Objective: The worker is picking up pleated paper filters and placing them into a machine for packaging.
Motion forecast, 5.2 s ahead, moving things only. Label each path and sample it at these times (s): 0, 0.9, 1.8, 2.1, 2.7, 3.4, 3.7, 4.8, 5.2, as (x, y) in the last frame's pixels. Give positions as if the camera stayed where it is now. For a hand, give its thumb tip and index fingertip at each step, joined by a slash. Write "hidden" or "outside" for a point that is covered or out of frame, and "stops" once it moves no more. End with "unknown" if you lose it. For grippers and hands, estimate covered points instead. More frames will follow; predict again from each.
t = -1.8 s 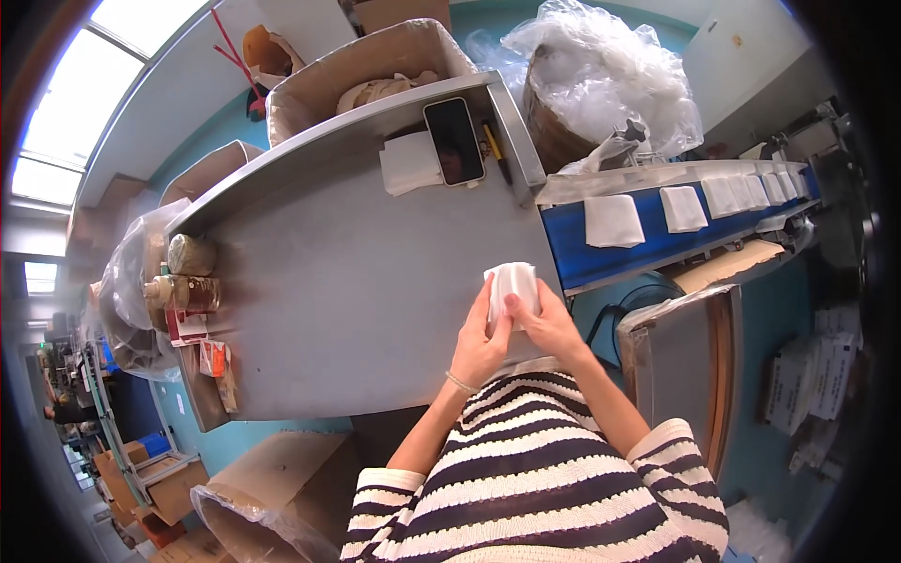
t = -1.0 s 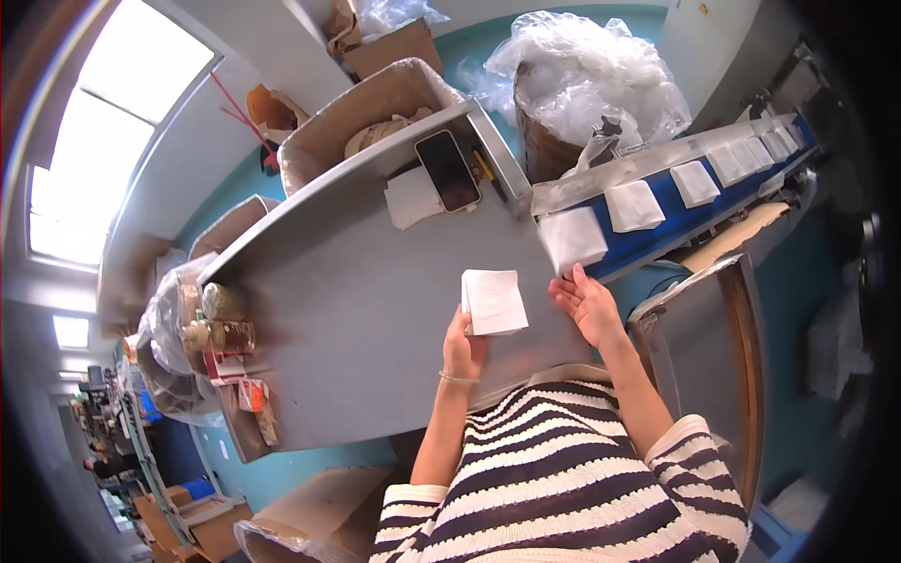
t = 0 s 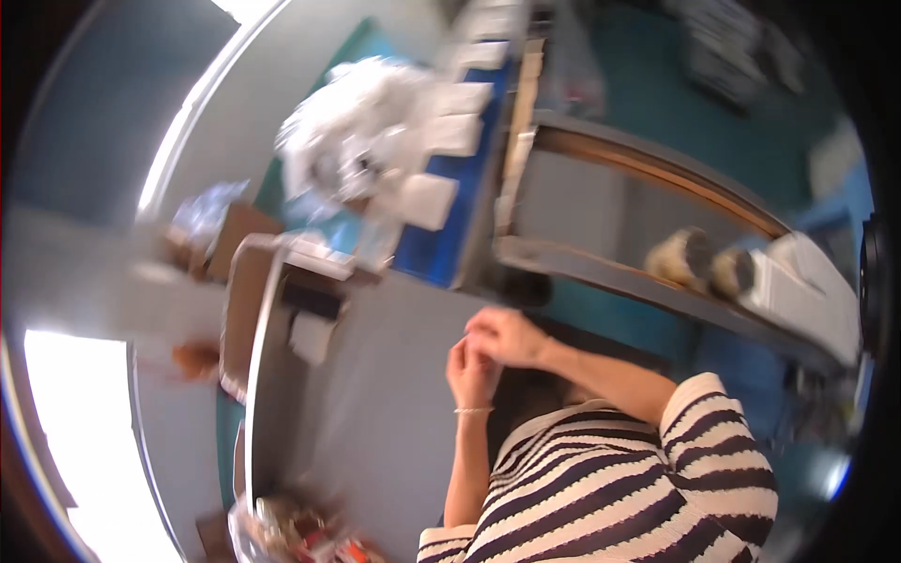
long row of white paper filters: (795, 303) (814, 300) (815, 306) (829, 304) (783, 285) (604, 304) (389, 476) (363, 417) (376, 399)
tape-wrapped cylindrical weight: (732, 272) (732, 272) (732, 272) (732, 272) (732, 272) (732, 272) (732, 272) (752, 252) (826, 324)
tape-wrapped cylindrical weight: (681, 259) (683, 216) (770, 247) stops
left hand: (470, 342)/(471, 336) (701, 231)/(686, 192) (688, 240)/(681, 229) (718, 263)/(700, 249) (653, 235)/(634, 219) (445, 353)/(403, 321) (424, 528)/(410, 532) (415, 444)/(419, 432) (396, 452)/(396, 441)
right hand: (476, 332)/(474, 325) (775, 267)/(780, 262) (835, 332)/(840, 334) (833, 328)/(836, 332) (790, 306)/(793, 302) (683, 280)/(691, 242) (400, 391)/(380, 341) (712, 260)/(731, 223) (802, 319)/(818, 310)

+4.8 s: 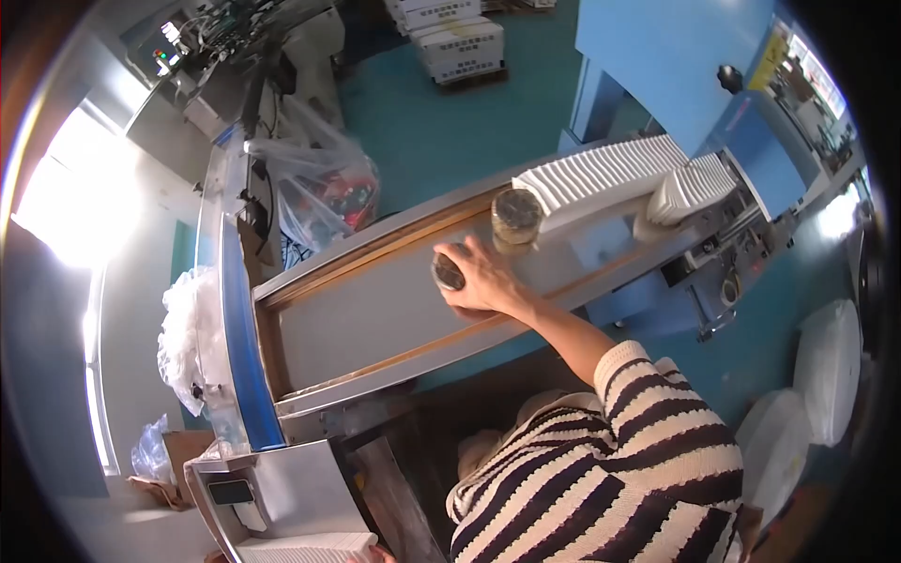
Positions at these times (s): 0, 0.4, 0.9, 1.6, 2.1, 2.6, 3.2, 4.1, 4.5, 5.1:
long row of white paper filters: (303, 550) (308, 535) (308, 553) (318, 551) (329, 534) (342, 543) (349, 529) (336, 531) (336, 534) (355, 523)
tape-wrapped cylindrical weight: (453, 272) (653, 212) (657, 216) hidden hidden hidden hidden hidden hidden hidden
small stack of white filters: hidden hidden hidden hidden hidden (229, 526) (157, 455) stops
small stack of white filters: hidden hidden hidden hidden hidden hidden (203, 514) (163, 490) stops
small stack of white filters: hidden hidden hidden hidden hidden hidden hidden (281, 447) (249, 413) (249, 413)
left hand: (354, 552)/(356, 543) outside/(347, 556) (352, 561)/(355, 549) (264, 552)/(257, 560) outside outside outside outside outside outside
right hand: (452, 292)/(445, 246) (630, 227)/(646, 199) (381, 511)/(372, 493) (372, 538)/(386, 512) (325, 488)/(327, 462) (292, 449)/(298, 448) (277, 439)/(288, 437) (281, 445)/(288, 443) (280, 452)/(289, 445) (276, 436)/(283, 437)

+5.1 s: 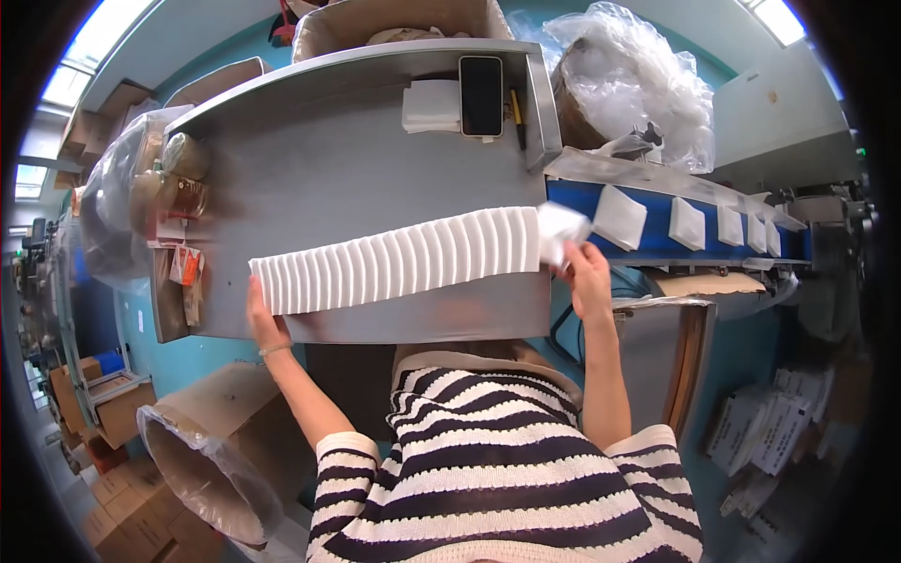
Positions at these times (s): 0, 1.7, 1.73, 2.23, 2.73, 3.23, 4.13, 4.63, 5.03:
long row of white paper filters: (397, 262) (421, 255) (418, 254) (419, 251) (417, 253) (422, 252) (426, 245) (429, 244) (428, 264)
small stack of white filters: hidden hidden hidden hidden (541, 237) (609, 209) hidden hidden hidden
small stack of white filters: hidden hidden hidden hidden hidden (558, 212) (709, 206) stops
small stack of white filters: hidden hidden hidden hidden hidden hidden (575, 219) (634, 207) (634, 207)
left hand: (249, 281)/(263, 271) (288, 271)/(297, 263) (289, 271)/(297, 263) (294, 268)/(301, 261) (299, 264)/(306, 256) (309, 258)/(316, 251) (314, 254)/(320, 245) stops
right hand: (569, 240)/(559, 238) (547, 232)/(549, 235) (538, 232)/(539, 237) (533, 229)/(532, 229) (543, 234)/(535, 238) (574, 230)/(565, 227) (579, 231)/(564, 232) (537, 191)/(539, 195) (543, 257)/(535, 253)

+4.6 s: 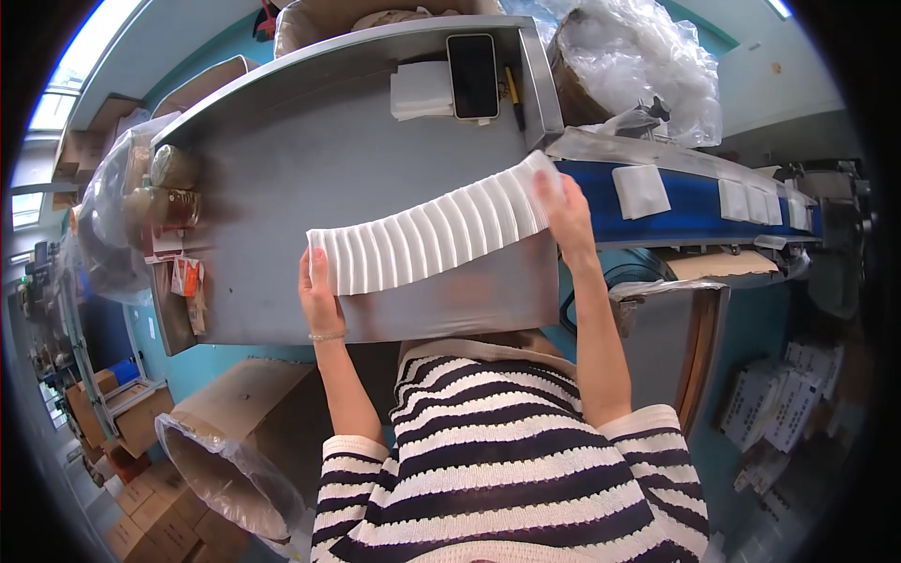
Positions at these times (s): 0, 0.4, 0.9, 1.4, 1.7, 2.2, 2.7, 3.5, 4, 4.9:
long row of white paper filters: (429, 236) (431, 256) (429, 249) (427, 244) (436, 241) (430, 238) (437, 236) (448, 234) (462, 230) (466, 227)
left hand: (314, 252)/(321, 243) (313, 258)/(322, 249) (320, 256)/(326, 247) (322, 257)/(326, 246) (351, 254)/(331, 241) (386, 251)/(324, 234) (409, 252)/(340, 228) (433, 254)/(359, 221) (452, 258)/(379, 216) (476, 257)/(399, 211)
right hand: (541, 174)/(543, 177) (549, 243)/(541, 237) (538, 225)/(528, 224) (532, 227)/(524, 226) (539, 222)/(538, 220) (530, 226)/(530, 224) (546, 232)/(541, 231) (541, 225)/(534, 229) (579, 211)/(568, 210) (509, 221)/(511, 218)

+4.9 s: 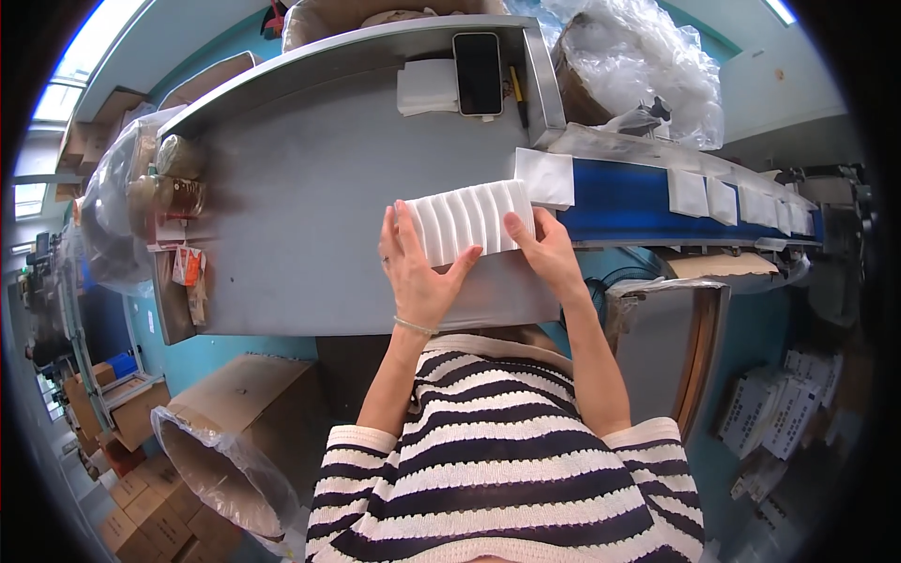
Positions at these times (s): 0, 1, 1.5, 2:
long row of white paper filters: (467, 221) (424, 219) (493, 222) (497, 227)
small stack of white filters: hidden (513, 204) (617, 186) (617, 186)
left hand: (477, 250)/(402, 203) (457, 244)/(399, 199) (519, 249)/(484, 203) (520, 249)/(492, 206)
right hand: (510, 215)/(513, 214) (515, 222)/(511, 216) (528, 220)/(532, 215) (534, 227)/(532, 223)

